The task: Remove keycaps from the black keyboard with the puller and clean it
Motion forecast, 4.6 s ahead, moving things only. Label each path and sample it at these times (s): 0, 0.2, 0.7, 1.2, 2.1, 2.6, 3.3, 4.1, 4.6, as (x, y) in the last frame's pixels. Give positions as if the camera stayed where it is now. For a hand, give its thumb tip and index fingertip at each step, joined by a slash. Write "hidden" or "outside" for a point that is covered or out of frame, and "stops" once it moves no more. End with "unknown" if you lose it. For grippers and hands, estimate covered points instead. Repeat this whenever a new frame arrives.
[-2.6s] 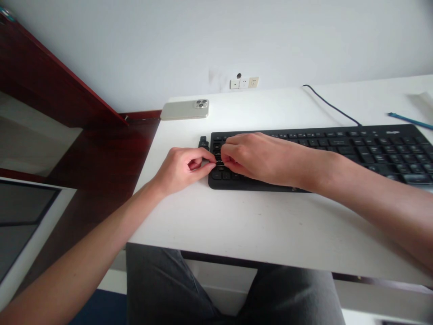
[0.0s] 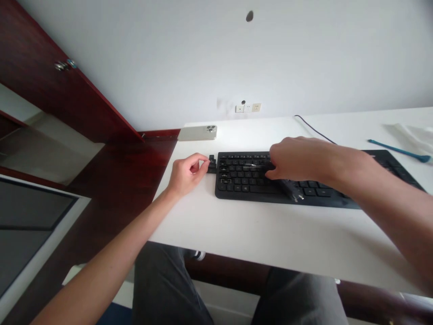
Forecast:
black keycap puller: (283, 184) (278, 168) (256, 164) (235, 160) (247, 152) (237, 135) (256, 148) (248, 161) (243, 160)
left hand: (207, 164)/(207, 166) (209, 161)/(210, 164) (213, 150)/(215, 156) (236, 168)/(236, 152) (227, 155)/(227, 155) (227, 156)/(229, 151) (228, 159)/(224, 157) (221, 192)/(225, 183) (220, 189)/(224, 187)
right hand: (261, 178)/(281, 169) (261, 165)/(283, 167) (249, 166)/(273, 172) (239, 168)/(239, 153) (245, 146)/(224, 138) (230, 145)/(230, 153) (233, 154)/(228, 160) (230, 171)/(233, 178) (230, 175)/(232, 183)

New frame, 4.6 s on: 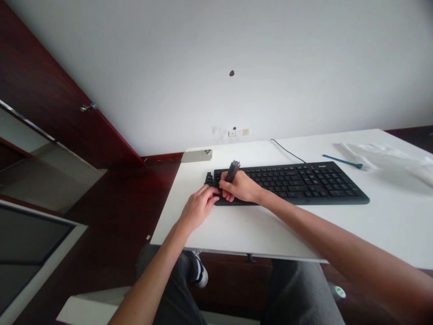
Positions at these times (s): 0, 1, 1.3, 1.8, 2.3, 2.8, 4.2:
left hand: (217, 198)/(219, 196) (217, 199)/(218, 193) (218, 199)/(220, 196) (225, 196)/(221, 199) (222, 196)/(222, 193) (219, 197)/(220, 194) (218, 197)/(221, 194)
right hand: (223, 185)/(225, 191) (217, 187)/(224, 195) (217, 183)/(223, 194) (213, 182)/(223, 194) (214, 183)/(226, 192) (214, 183)/(226, 192) (223, 170)/(229, 185)

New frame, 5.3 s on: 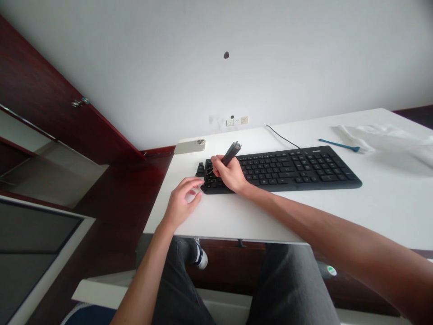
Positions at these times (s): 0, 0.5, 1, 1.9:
black keycap puller: (229, 155) (229, 155) (226, 157) (284, 121)
left hand: (201, 192)/(205, 183) (197, 186)/(196, 186) (197, 183)/(198, 184) (198, 182)/(202, 180)
right hand: (213, 157)/(219, 171) (212, 158)/(218, 173) (210, 160)/(217, 175) (263, 119)/(263, 136)

